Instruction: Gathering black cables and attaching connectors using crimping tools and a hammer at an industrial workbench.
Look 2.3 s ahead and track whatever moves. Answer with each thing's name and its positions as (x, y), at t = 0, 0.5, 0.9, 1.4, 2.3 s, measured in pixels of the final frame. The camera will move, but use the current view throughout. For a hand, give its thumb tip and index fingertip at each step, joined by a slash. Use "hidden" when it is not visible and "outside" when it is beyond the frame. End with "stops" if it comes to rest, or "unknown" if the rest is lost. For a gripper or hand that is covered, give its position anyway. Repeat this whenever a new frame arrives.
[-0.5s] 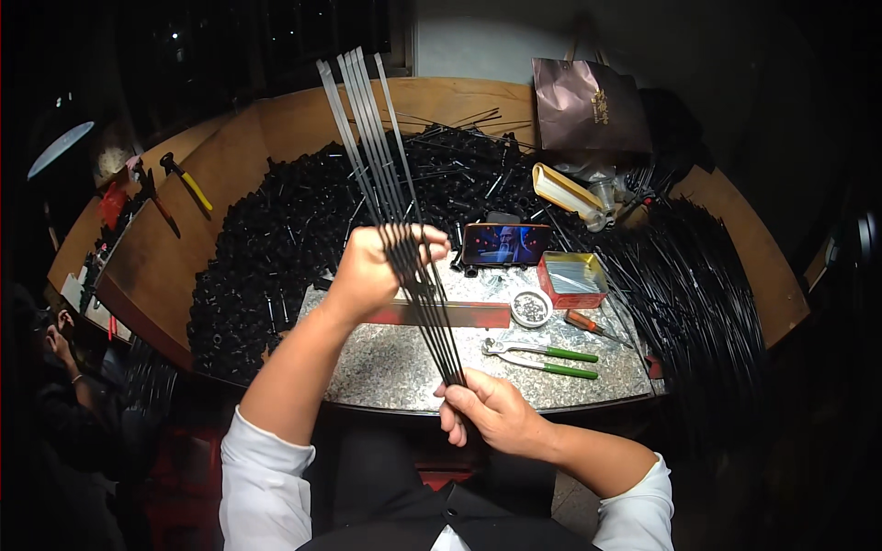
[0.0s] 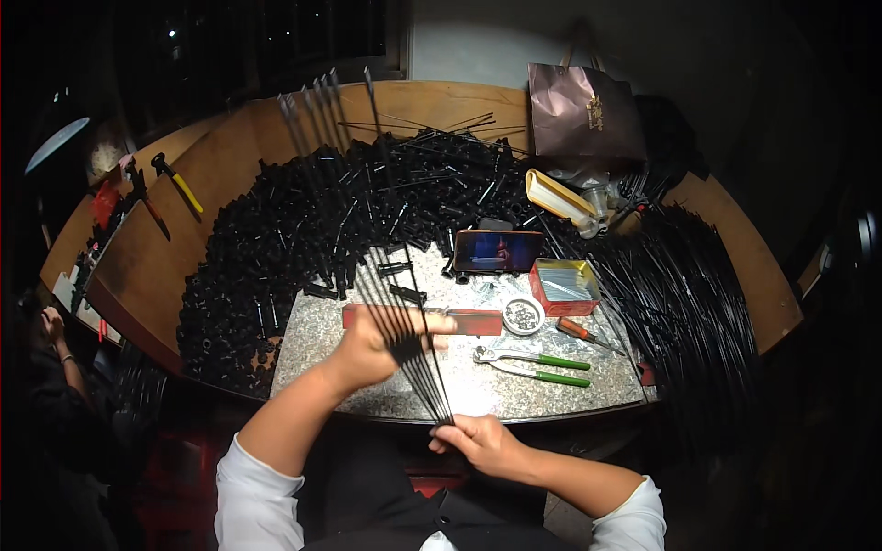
bundle of thin black rods: (386, 296) (418, 371) (419, 367) (417, 369) (412, 364)
left hand: (435, 343)/(447, 328) (422, 462)/(433, 400) (433, 438)/(433, 386) (420, 425)/(430, 388) (428, 442)/(428, 381)
right hand: (438, 431)/(439, 439) (424, 444)/(420, 437) (437, 457)/(438, 443) (427, 439)/(430, 427) (524, 392)/(529, 381)

